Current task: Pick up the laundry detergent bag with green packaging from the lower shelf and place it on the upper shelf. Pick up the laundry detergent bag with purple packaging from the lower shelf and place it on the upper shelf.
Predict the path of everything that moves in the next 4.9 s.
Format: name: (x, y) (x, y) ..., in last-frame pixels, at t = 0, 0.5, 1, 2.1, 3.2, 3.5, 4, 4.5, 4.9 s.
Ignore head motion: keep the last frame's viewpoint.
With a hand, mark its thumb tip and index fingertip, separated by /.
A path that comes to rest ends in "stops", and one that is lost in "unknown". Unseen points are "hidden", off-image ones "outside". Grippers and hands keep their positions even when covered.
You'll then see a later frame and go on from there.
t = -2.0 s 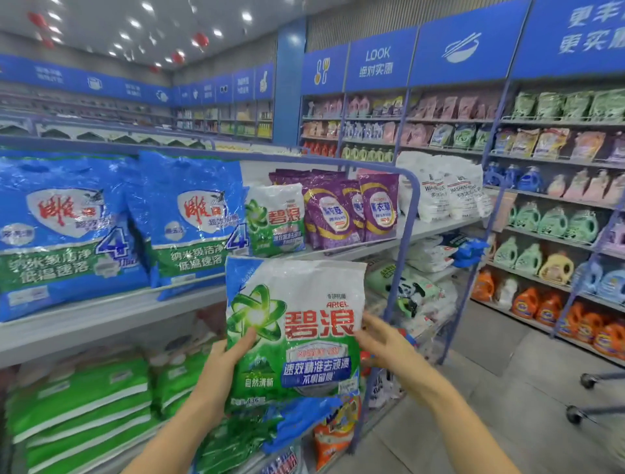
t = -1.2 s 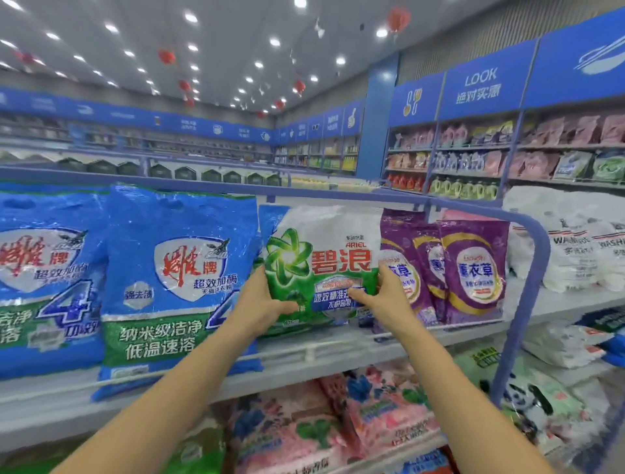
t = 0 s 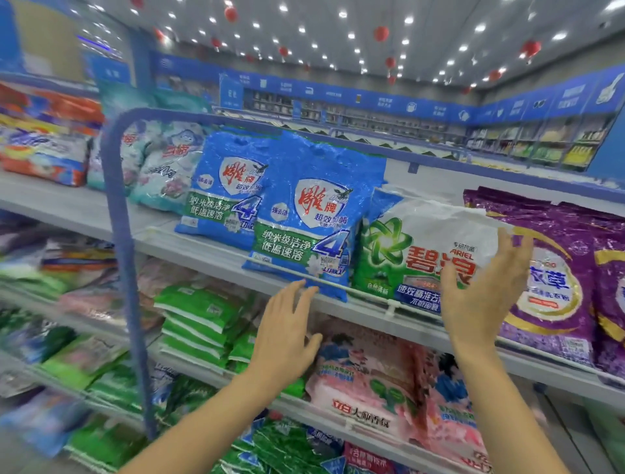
purple Eichimoo lavender detergent bag: hidden (46, 231) (46, 231) hidden outside outside (266, 375) (534, 385) outside
left hand: (319, 335)/(314, 291) (84, 319)/(84, 284) outside outside outside outside/(37, 362) (256, 367)/(277, 373) (508, 374)/(519, 378) outside
right hand: (448, 258)/(499, 231) (128, 267)/(129, 250) (9, 307)/(21, 288) unknown

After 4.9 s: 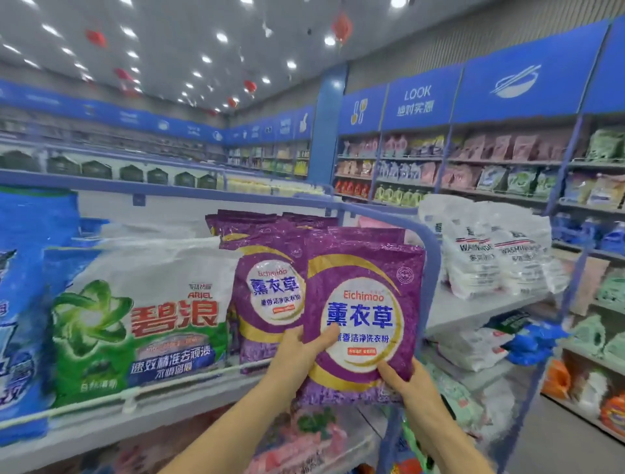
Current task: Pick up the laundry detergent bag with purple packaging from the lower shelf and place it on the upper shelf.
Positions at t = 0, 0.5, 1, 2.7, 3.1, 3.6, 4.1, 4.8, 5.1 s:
purple Eichimoo lavender detergent bag: (359, 323) (373, 292) (376, 279) (279, 290) (289, 289) (279, 293) (282, 298) (283, 293) (286, 293)
left hand: (342, 326)/(339, 318) (279, 249)/(253, 218) (273, 248)/(263, 243) (283, 226)/(264, 216) (246, 196)/(236, 192) (221, 220)/(247, 238) (237, 257)/(244, 271) (224, 212)/(219, 208) (228, 204)/(229, 202)
right hand: (374, 356)/(372, 342) (370, 340)/(373, 310) (379, 312)/(378, 300) (291, 313)/(310, 284) (313, 277)/(316, 272) (306, 250)/(307, 251) (312, 252)/(318, 250) (306, 236)/(321, 215) (293, 191)/(292, 172)

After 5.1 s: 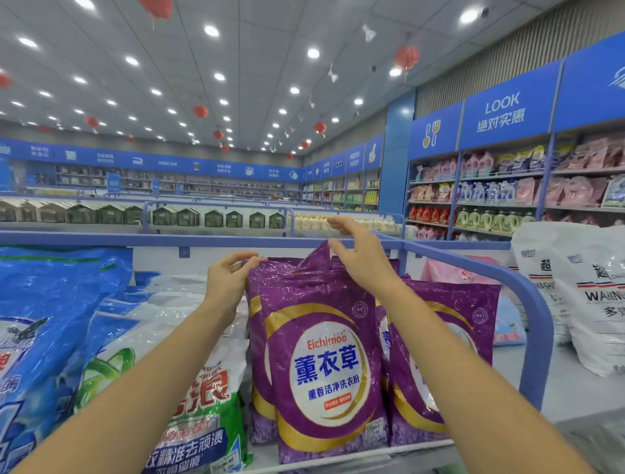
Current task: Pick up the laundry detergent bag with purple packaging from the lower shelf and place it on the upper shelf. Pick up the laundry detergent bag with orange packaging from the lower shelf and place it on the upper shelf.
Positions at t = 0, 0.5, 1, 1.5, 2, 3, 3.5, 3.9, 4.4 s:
left hand: (259, 257)/(260, 255) (246, 239)/(261, 249) (258, 292)/(267, 299) (355, 417)/(340, 367) (360, 426)/(358, 374) unknown
right hand: (329, 240)/(329, 218) (334, 235)/(335, 245) (337, 271)/(341, 274) (429, 266)/(422, 257) (409, 372)/(411, 333) unknown

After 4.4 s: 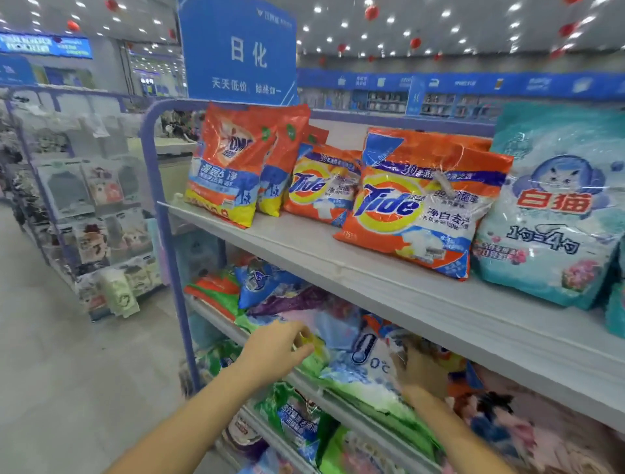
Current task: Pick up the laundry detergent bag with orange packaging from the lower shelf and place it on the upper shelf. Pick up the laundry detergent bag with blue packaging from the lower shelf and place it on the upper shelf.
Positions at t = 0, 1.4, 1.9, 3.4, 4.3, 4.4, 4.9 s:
small orange Tide detergent bag: (415, 352) (406, 413) (336, 367) (321, 192) stops
left hand: (315, 339)/(309, 333) (333, 399)/(371, 386) (249, 325)/(299, 325) (285, 147)/(293, 158) (251, 179)/(257, 174) (221, 190)/(227, 191) (203, 277)/(207, 272)
right hand: (389, 354)/(398, 350) (520, 445)/(472, 450) (381, 377)/(386, 351) (365, 153)/(364, 153) (271, 186)/(264, 185) (243, 224)/(238, 226) (271, 281)/(275, 282)

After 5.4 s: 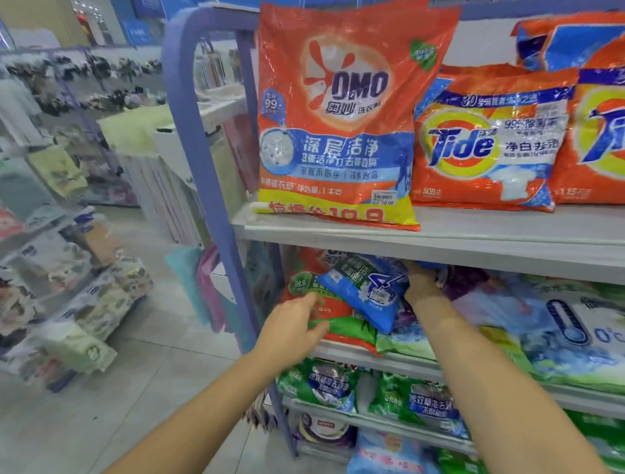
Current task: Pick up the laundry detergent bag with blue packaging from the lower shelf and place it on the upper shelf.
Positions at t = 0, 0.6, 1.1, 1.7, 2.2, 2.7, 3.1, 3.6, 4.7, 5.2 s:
blue Diao detergent bag: (369, 285) (527, 383) outside hidden hidden hidden outside outside outside outside
left hand: (330, 315)/(325, 298) (498, 400)/(463, 341) outside unknown
right hand: (397, 268)/(404, 265) (575, 366)/(546, 354) unknown

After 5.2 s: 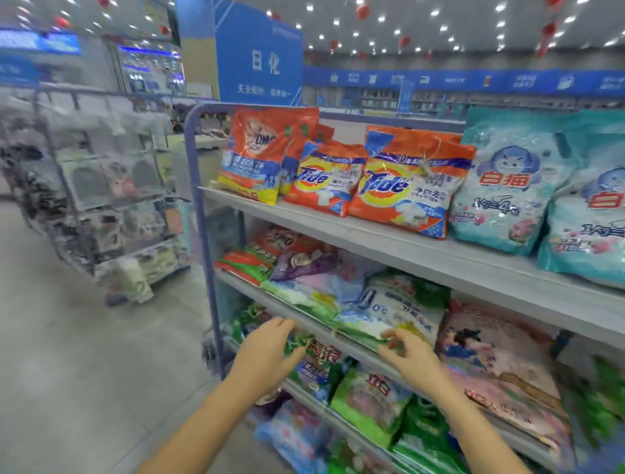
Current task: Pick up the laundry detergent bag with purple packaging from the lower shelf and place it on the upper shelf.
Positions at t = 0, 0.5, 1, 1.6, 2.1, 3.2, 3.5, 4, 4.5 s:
purple Eichimoo lavender detergent bag: (306, 260) (306, 260) (293, 265) (284, 264) (314, 305) outside hidden hidden hidden
left hand: (307, 337)/(304, 317) (261, 278)/(258, 272) (263, 249)/(262, 247) (272, 262)/(284, 259) (284, 302)/(322, 300) outside unknown
right hand: (376, 346)/(378, 336) (309, 277)/(308, 279) (300, 258)/(305, 264) (287, 250)/(297, 257) (361, 298)/(360, 303) unknown

